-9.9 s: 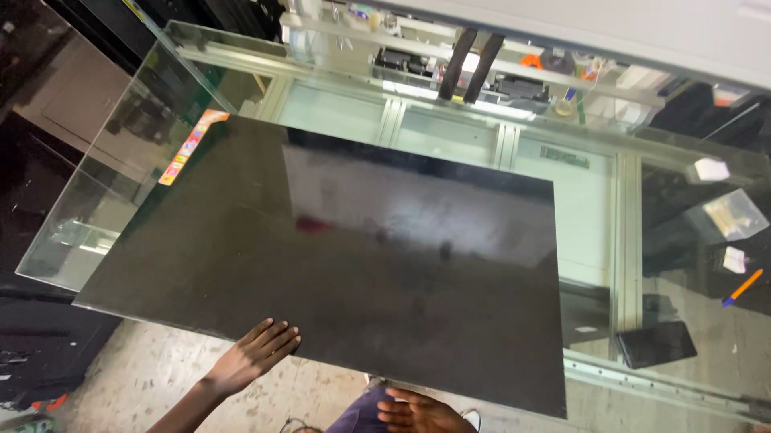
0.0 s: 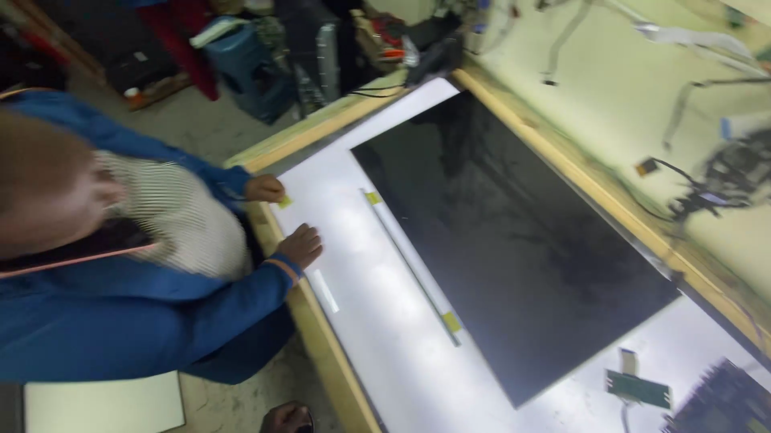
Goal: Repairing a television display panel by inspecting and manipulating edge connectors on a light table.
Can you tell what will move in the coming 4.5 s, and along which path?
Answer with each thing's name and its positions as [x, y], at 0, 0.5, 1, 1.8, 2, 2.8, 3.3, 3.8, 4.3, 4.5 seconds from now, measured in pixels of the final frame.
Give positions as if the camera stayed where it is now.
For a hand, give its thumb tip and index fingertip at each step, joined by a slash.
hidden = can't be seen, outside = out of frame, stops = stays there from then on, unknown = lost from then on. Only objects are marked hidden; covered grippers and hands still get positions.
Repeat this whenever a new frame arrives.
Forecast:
left hand: [306, 409]/[310, 424] [268, 430]/outside outside outside outside outside stops

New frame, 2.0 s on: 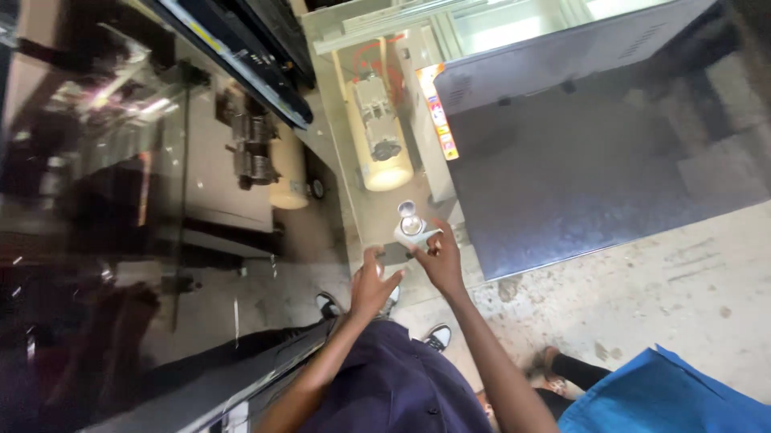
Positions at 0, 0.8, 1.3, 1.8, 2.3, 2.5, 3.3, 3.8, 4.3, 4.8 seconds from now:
white plastic dispenser bottle with metal flip cap: [412, 231] [406, 220] [409, 220] [410, 219] [411, 218] [411, 218] [402, 216] [380, 209] stops
left hand: [403, 272]/[383, 250] [404, 228]/[396, 199] [402, 230]/[394, 201] [402, 230]/[395, 199] [404, 229]/[395, 200] [404, 229]/[395, 200] [403, 227]/[382, 194] [537, 244]/[549, 241] [580, 247]/[572, 254] [566, 260]/[566, 265]
right hand: [415, 243]/[430, 222] [419, 226]/[422, 224] [407, 208]/[403, 205] [403, 203]/[399, 208] [403, 201]/[402, 209] [400, 199]/[400, 208] [441, 236]/[442, 241] [522, 338]/[520, 341] [567, 294]/[566, 296] [565, 279]/[561, 281]

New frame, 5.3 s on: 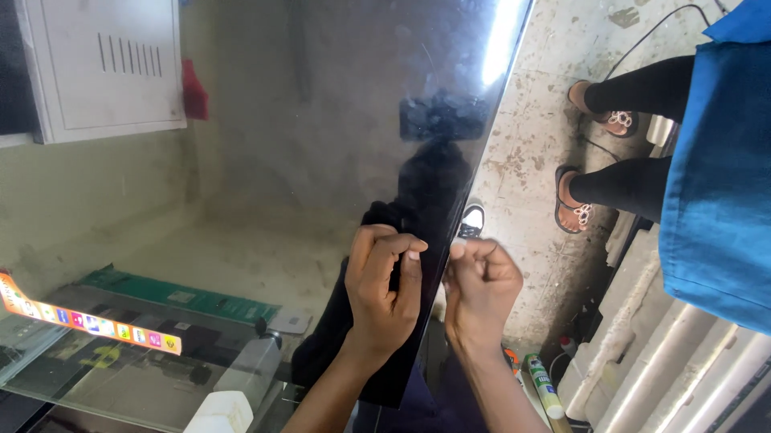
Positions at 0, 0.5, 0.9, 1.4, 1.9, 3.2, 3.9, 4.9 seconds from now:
small white cotton wad: [457, 244] [455, 250] [454, 255] [453, 261] [457, 241] [451, 274] [471, 213] [456, 265]
right hand: [454, 247]/[457, 256] [500, 243]/[494, 250] [521, 199]/[521, 210] [454, 261]/[455, 272] [456, 244]/[459, 264] [458, 296]/[463, 266] [469, 241]/[477, 237] [460, 284]/[464, 267]

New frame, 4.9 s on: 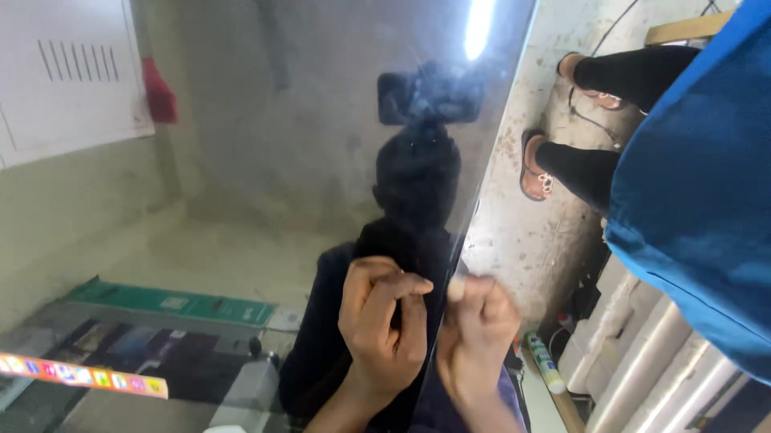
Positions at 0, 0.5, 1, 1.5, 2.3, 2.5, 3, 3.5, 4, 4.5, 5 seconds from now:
small white cotton wad: [455, 283] [460, 271] [471, 231] [468, 265] [460, 270] [459, 270] [460, 263] [454, 283] [454, 280] [465, 241] [465, 235]
right hand: [462, 304]/[465, 285] [467, 265]/[474, 284] [477, 252]/[481, 263] [468, 265]/[472, 273] [463, 275]/[461, 277] [461, 274]/[460, 274] [459, 265]/[458, 283] [453, 279]/[456, 291] [470, 272]/[463, 292] [464, 247]/[464, 268] [476, 268]/[477, 271]

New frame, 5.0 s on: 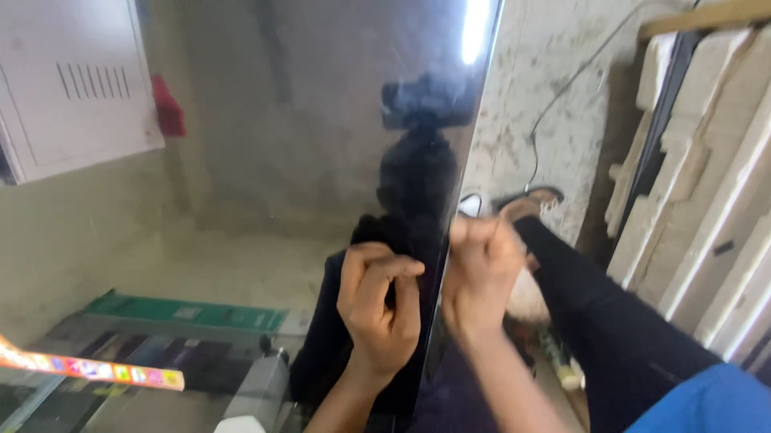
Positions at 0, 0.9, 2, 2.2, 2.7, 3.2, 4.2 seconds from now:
small white cotton wad: [457, 224] [452, 249] [449, 255] [449, 255] [449, 244] stops
right hand: [468, 254]/[469, 257] [453, 257]/[453, 249] [451, 262]/[451, 254] [450, 261]/[449, 255] [453, 249]/[454, 266] [454, 258]/[449, 265] [454, 247]/[453, 260]

